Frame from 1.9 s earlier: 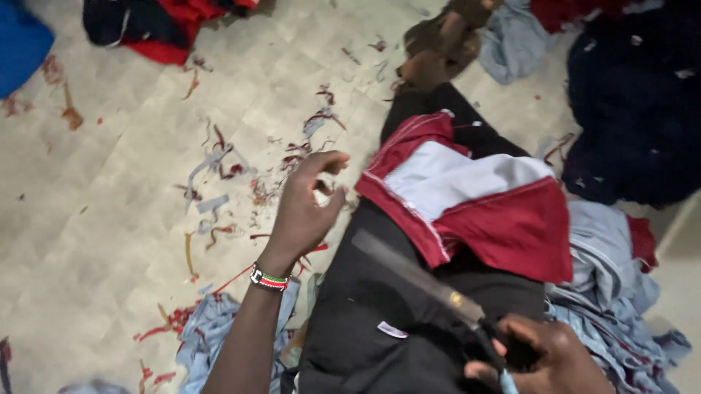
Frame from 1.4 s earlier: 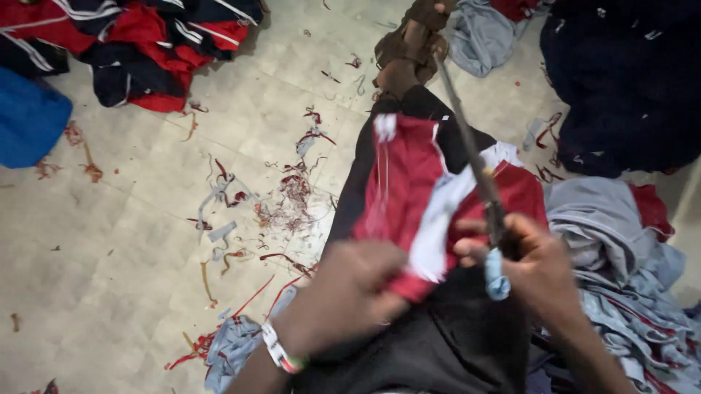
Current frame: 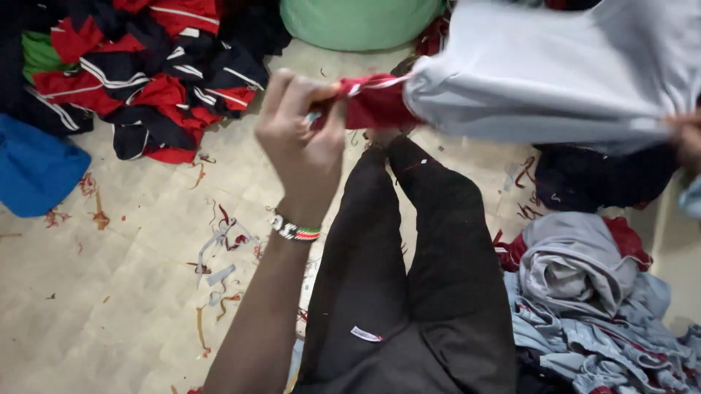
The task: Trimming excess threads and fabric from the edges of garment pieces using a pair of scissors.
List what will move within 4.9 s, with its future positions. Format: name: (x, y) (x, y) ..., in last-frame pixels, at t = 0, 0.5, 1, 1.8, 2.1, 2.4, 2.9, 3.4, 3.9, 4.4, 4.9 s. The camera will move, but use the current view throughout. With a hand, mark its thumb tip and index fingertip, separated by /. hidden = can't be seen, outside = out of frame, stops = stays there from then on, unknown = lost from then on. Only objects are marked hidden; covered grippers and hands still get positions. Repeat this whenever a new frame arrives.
large tailor's scissors: hidden (478, 196) (418, 185) (390, 269) (399, 269) (403, 270) (414, 275) (437, 317) (395, 293) (428, 295) (422, 310)
maroon and pale grey garment piece: (526, 82) (411, 206) (405, 212) (417, 225) (423, 222) (425, 220) (419, 216) (413, 214) (412, 215) (408, 216) (405, 219)
left hand: (346, 92)/(336, 92) (328, 263)/(324, 262) (323, 229)/(329, 246) (322, 250)/(312, 228) (330, 246)/(331, 243) (291, 257)/(284, 238) (325, 246)/(328, 240) (321, 247)/(321, 244) (325, 250)/(327, 250) (325, 260)/(323, 245) (318, 253)/(318, 249)

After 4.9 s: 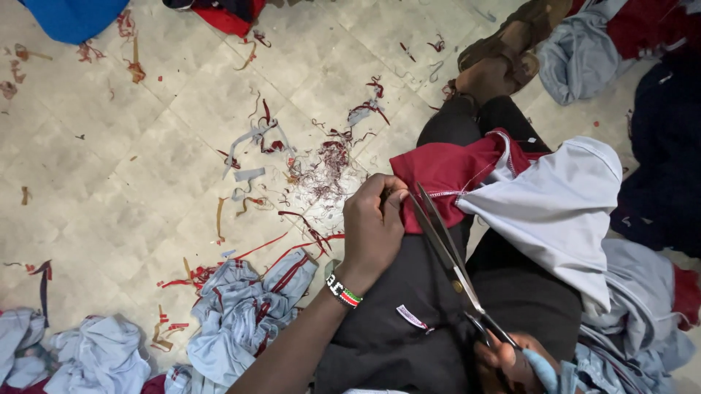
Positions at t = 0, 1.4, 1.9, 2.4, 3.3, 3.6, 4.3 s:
large tailor's scissors: (462, 285) (435, 260) (473, 135) (469, 103) (565, 99) stops
maroon and pale grey garment piece: (519, 197) (519, 191) (535, 175) (539, 177) (583, 170) stops
left hand: (401, 197)/(404, 193) (390, 203)/(396, 198) (339, 185)/(332, 166) (428, 185)/(430, 182) (468, 157)/(486, 138) (479, 180)/(490, 147) (437, 119)/(444, 123)
right hand: (508, 352)/(499, 358) (461, 326)/(462, 334) (439, 215)/(467, 212) (419, 185)/(445, 177) (495, 163)/(512, 166) (502, 157)/(516, 164) (496, 155)/(514, 164)

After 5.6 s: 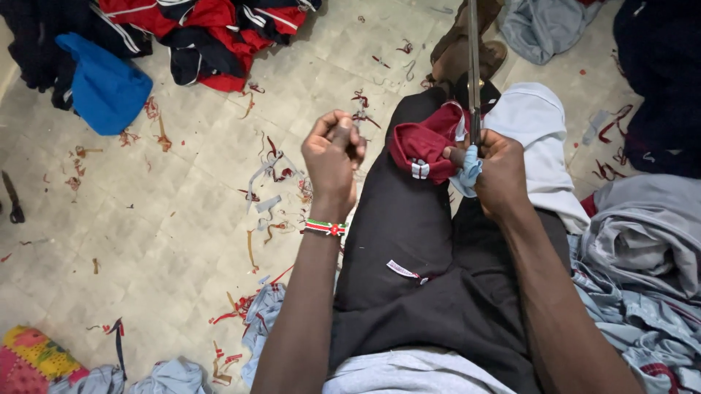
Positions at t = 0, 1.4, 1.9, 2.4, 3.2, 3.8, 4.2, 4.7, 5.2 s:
large tailor's scissors: (474, 93) (450, 197) (469, 193) (472, 202) (472, 211) (474, 213) (487, 211) (487, 220) (469, 221)
maroon and pale grey garment piece: (504, 129) (471, 144) (476, 142) (480, 145) (475, 148) stops
left hand: (347, 119)/(350, 117) (379, 146)/(382, 144) (386, 154)/(397, 136) (381, 144)/(386, 142) (384, 147)/(390, 148) (387, 143)/(391, 145) (392, 151)/(396, 150) (391, 143)/(397, 152) (389, 142)/(395, 145)
right hand: (445, 151)/(461, 151) (493, 243)/(498, 261) (494, 231)/(502, 254) (514, 244)/(529, 272) (523, 261)/(524, 282) (526, 260)/(529, 283) (531, 250)/(532, 280) (535, 268)/(534, 291) (520, 260)/(516, 288)

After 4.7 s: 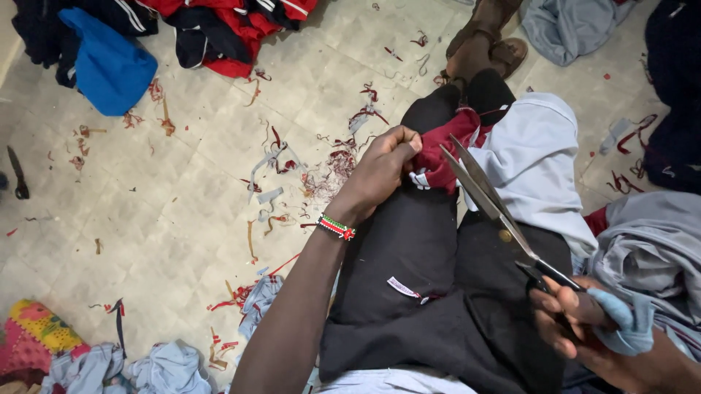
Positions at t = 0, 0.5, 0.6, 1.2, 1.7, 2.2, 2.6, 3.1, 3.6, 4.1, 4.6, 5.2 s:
large tailor's scissors: (509, 232) (491, 232) (490, 230) (481, 225) (471, 222) (471, 225) (472, 220) (498, 210) (497, 220) (487, 224) (505, 117) (484, 132)
maroon and pale grey garment piece: (508, 156) (508, 159) (507, 157) (513, 160) (511, 160) (508, 161) (509, 163) (518, 162) (514, 159) (514, 158) (486, 154) (474, 151)
left hand: (416, 144)/(422, 154) (414, 142)/(420, 147) (415, 144)/(420, 147) (407, 142)/(413, 142) (408, 143)/(412, 142) (405, 142)/(409, 141) (398, 149)/(387, 133) (441, 170)/(439, 156) (418, 153)/(426, 153) (422, 155)/(428, 155) (276, 153)/(271, 126) (400, 136)/(397, 150)
right hand: (558, 288)/(554, 311) (544, 279)/(535, 307) (543, 277)/(535, 305) (529, 274)/(517, 302) (511, 269)/(515, 304) (513, 275)/(505, 301) (504, 279)/(501, 292) (510, 262)/(515, 277) (548, 305)/(543, 294) (534, 278)/(524, 304) (475, 188)/(493, 188) (436, 211)/(468, 209)

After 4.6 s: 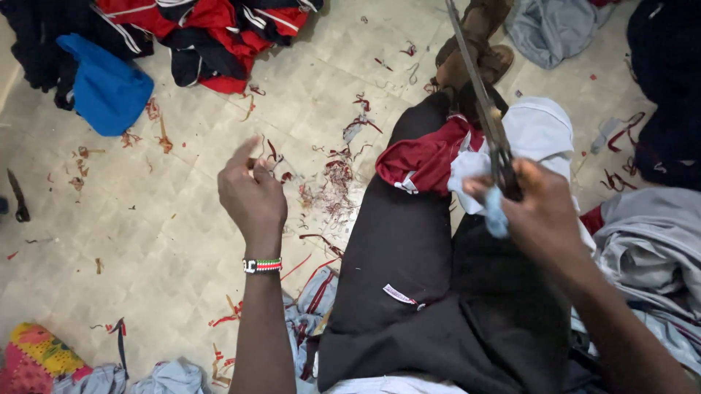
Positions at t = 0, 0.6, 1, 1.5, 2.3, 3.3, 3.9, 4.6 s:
large tailor's scissors: (493, 123) (472, 139) (476, 187) (470, 210) (447, 194) (464, 202) (463, 209) (492, 216)
maroon and pale grey garment piece: (476, 159) (464, 158) (462, 161) (461, 158) (466, 157) (463, 154) (465, 154) (471, 159)
left hand: (268, 167)/(262, 140) (390, 146)/(387, 160) (395, 169)/(384, 136) (399, 174)/(364, 96) (408, 184)/(386, 109) (414, 196)/(394, 130) (421, 206)/(406, 142) (427, 178)/(425, 128)
right hand: (467, 194)/(485, 193) (428, 220)/(461, 216) (472, 262)/(502, 263) (466, 287)/(505, 276) (439, 274)/(477, 257) (459, 281)/(504, 267) (455, 289)/(499, 272) (479, 292)/(520, 286)

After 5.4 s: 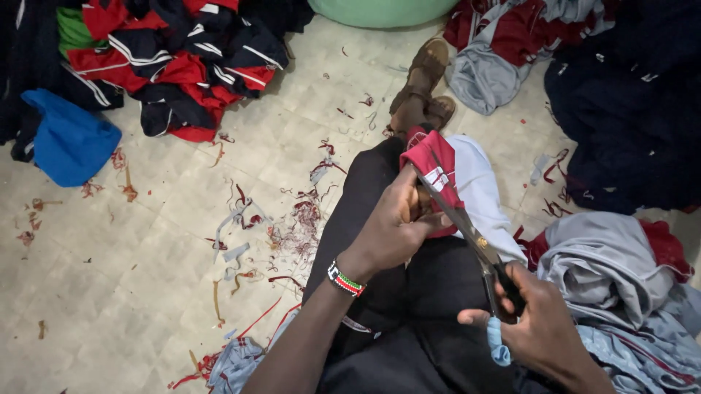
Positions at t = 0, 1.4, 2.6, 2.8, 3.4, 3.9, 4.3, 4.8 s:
large tailor's scissors: (481, 244) (491, 249) (474, 317) (445, 347) (471, 332) stops
maroon and pale grey garment piece: (462, 181) (476, 179) (445, 182) (423, 186) (485, 181) (546, 159) (421, 168) (404, 177)
left hand: (446, 223)/(451, 170) (452, 231)/(451, 200) (352, 189)/(361, 167) (264, 182)/(260, 160) (443, 170)/(457, 168) (530, 215)/(546, 179) (364, 132)/(373, 129) (367, 153)/(318, 117)
right hand: (463, 321)/(498, 305) (471, 320)/(512, 315) (488, 384)/(512, 361) (495, 379)/(484, 359) (548, 232)/(535, 216) (609, 132)/(589, 151) (486, 201)/(510, 132) (441, 237)/(433, 189)

